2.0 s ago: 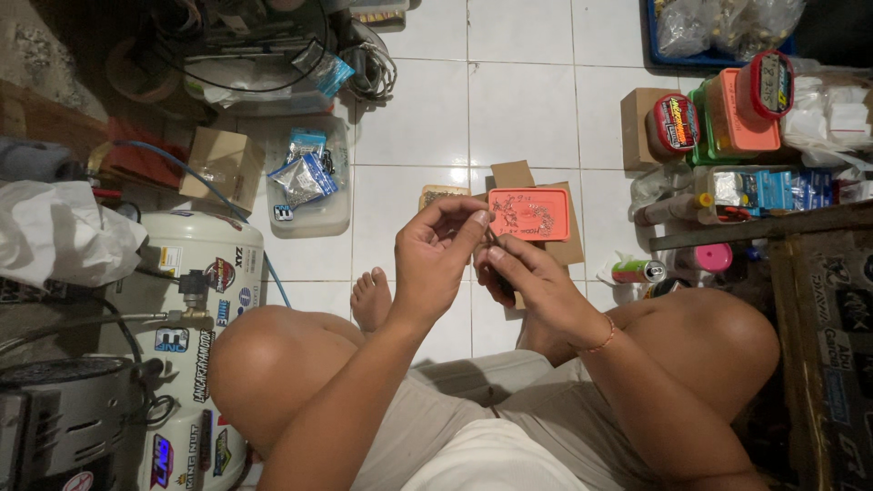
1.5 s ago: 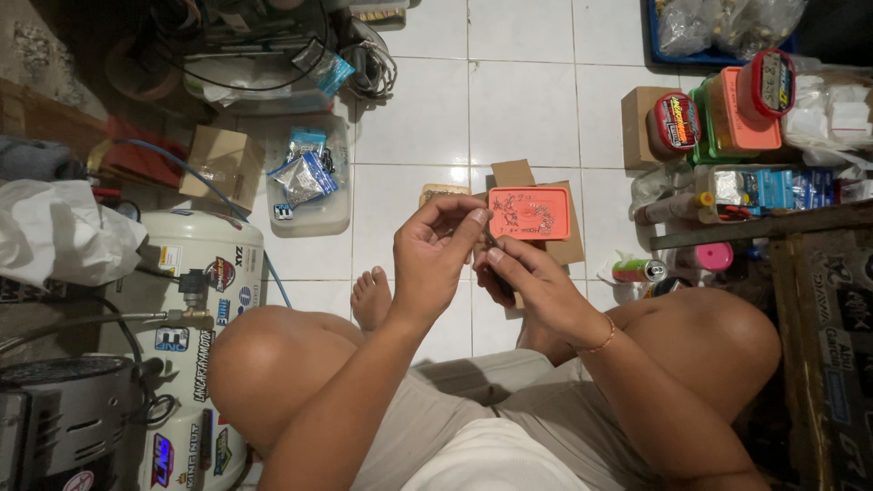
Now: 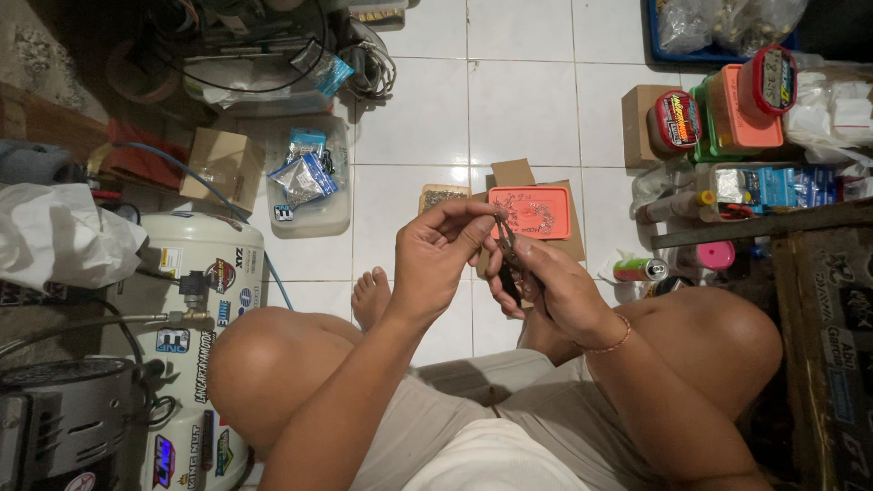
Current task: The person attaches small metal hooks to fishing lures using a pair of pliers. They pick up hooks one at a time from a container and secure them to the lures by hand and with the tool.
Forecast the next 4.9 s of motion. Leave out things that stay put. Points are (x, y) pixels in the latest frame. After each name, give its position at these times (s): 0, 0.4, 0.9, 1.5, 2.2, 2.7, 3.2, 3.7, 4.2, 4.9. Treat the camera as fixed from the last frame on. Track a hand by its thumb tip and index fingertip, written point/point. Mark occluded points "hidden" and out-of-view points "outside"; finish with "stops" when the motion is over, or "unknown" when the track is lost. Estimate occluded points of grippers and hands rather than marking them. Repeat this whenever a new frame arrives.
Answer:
dark-handled needle-nose pliers: (510, 252) (517, 242) (615, 113) (523, 214) (522, 156) (514, 217) (533, 217) (537, 209) (518, 233) hidden
left hand: (493, 217)/(492, 205) (483, 213)/(481, 195) (433, 190)/(434, 176) (436, 188)/(437, 174) (454, 202)/(448, 183) (469, 226)/(479, 212) (481, 229)/(483, 208) (482, 221)/(489, 206) (474, 218)/(471, 201) (476, 219)/(464, 207)
right hand: (520, 241)/(490, 269) (525, 228)/(506, 264) (586, 114)/(585, 131) (514, 218)/(520, 217) (497, 163)/(500, 159) (499, 228)/(494, 214) (497, 221)/(496, 211) (507, 219)/(504, 222) (520, 222)/(496, 198) (498, 242)/(475, 203)

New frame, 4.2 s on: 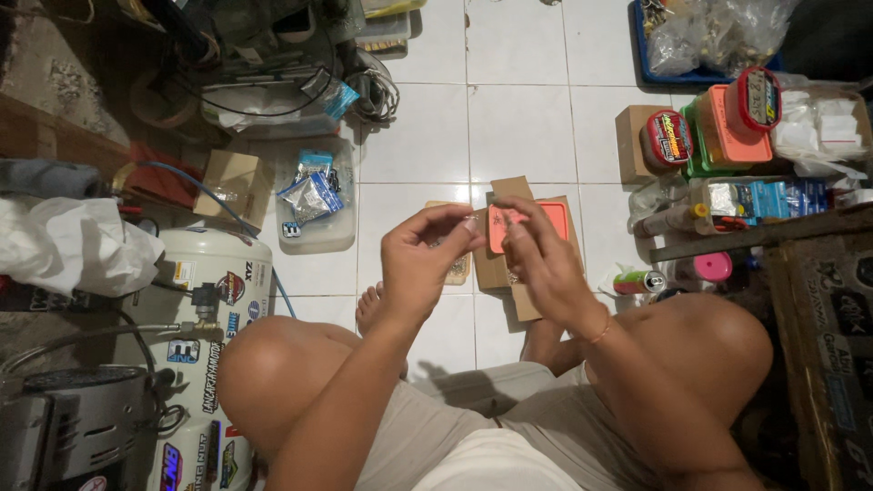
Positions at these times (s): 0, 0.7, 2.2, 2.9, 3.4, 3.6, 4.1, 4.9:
dark-handled needle-nose pliers: (514, 237) hidden hidden (482, 241) (482, 241) (487, 249) (483, 241) (552, 197)
right hand: (516, 226)/(493, 205) (494, 243)/(472, 208) (494, 242)/(470, 205) (491, 247)/(484, 252) (484, 253)/(490, 250) (491, 233)/(477, 268) (486, 242)/(488, 257) (547, 202)/(529, 230)

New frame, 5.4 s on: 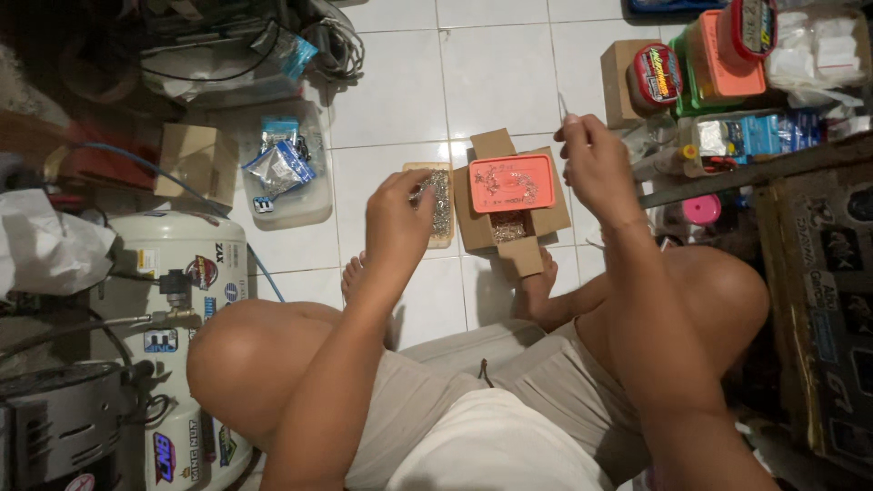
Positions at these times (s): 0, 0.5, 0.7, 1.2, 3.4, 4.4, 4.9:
dark-handled needle-nose pliers: (567, 120) (538, 195) (530, 190) (526, 187) (639, 153) (640, 153) (648, 152)
left hand: (430, 188)/(429, 173) (408, 177)/(407, 161) (409, 176)/(408, 161) (405, 174)/(402, 158) outside outside outside
right hand: (570, 120)/(558, 140) (531, 193)/(535, 194) (527, 196)/(531, 192) (527, 195)/(534, 197) (589, 161)/(603, 155) (591, 162)/(603, 154) (596, 162)/(608, 154)

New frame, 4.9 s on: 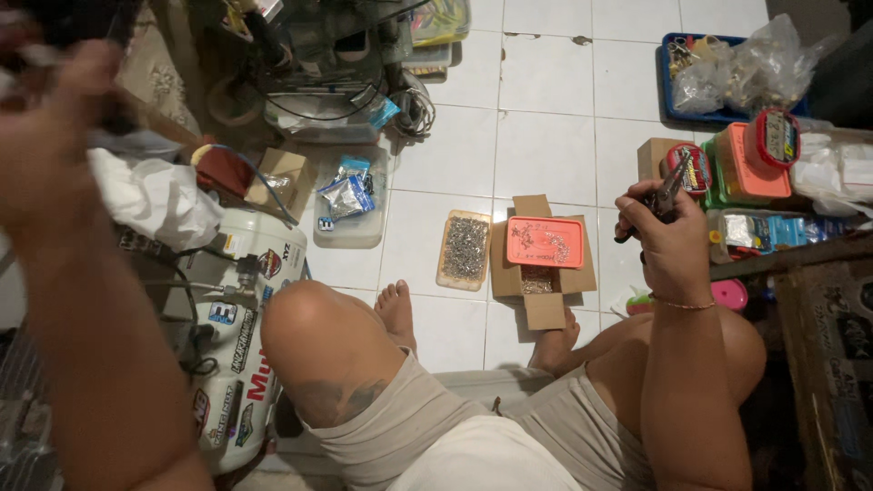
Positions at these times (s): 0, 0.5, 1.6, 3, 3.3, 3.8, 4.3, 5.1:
dark-handled needle-nose pliers: (666, 196) (652, 198) (581, 230) (526, 239) (522, 241) (527, 242) (592, 162) (532, 236)
left hand: (98, 57)/(65, 37) (90, 163)/(83, 138) (534, 226)/(534, 220) (510, 210)/(510, 200) (515, 211)/(513, 200) (513, 211)/(513, 202) (477, 186)/(479, 175) (471, 178)/(471, 166)
right hand: (623, 200)/(633, 196) (609, 200)/(621, 193) (543, 217)/(548, 214) (538, 227)/(507, 261) (533, 228)/(504, 252) (537, 223)/(511, 262) (561, 163)/(565, 183) (523, 241)/(527, 239)

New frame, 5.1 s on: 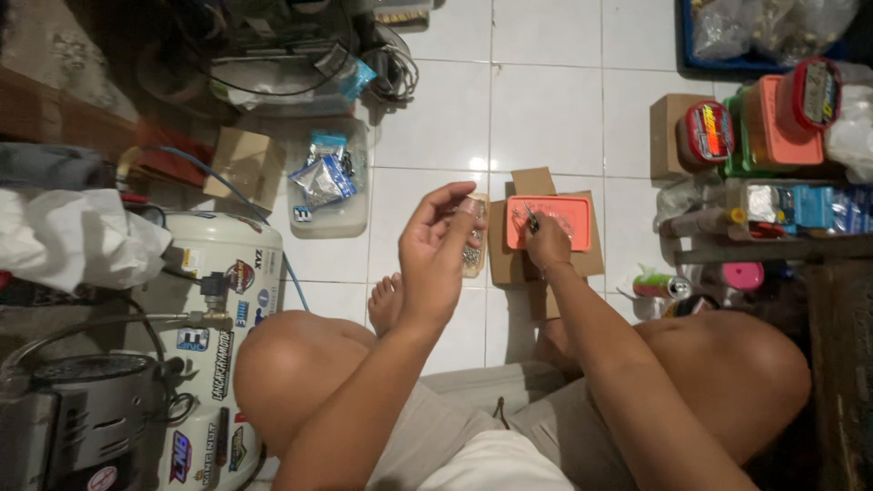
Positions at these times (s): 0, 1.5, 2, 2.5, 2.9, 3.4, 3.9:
dark-handled needle-nose pliers: (533, 222) (571, 237) (584, 237) (560, 254) hidden hidden hidden
left hand: (472, 206)/(470, 186) (523, 250)/(521, 229) (525, 252)/(531, 232) (512, 241)/(508, 224) (506, 240)/(497, 226) stops
right hand: (524, 229)/(528, 225) (533, 240)/(536, 234) (546, 239)/(546, 238) (545, 251)/(533, 227) (537, 263)/(514, 227) (528, 263)/(509, 225) (528, 269)/(506, 228)

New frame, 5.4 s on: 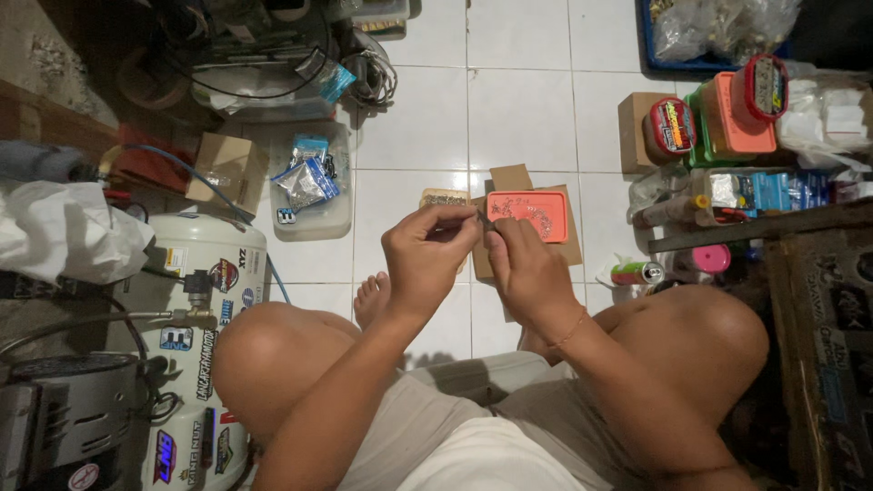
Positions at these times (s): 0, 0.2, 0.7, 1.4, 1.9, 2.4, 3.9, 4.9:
dark-handled needle-nose pliers: (488, 229) (494, 240) (491, 225) (603, 178) (567, 205) (545, 230) (542, 207) (534, 224)
left hand: (473, 220)/(472, 208) (475, 215)/(471, 202) (476, 220)/(475, 209) (451, 231)/(459, 220) (467, 228)/(462, 217) (471, 224)/(467, 214) (469, 221)/(463, 212) (487, 212)/(489, 203)
right hand: (495, 238)/(493, 235) (502, 232)/(489, 252) (494, 234)/(490, 241) (588, 175)/(590, 183) (556, 209)/(561, 208) (541, 235)/(544, 226) (528, 210)/(537, 210) (507, 229)/(507, 222)

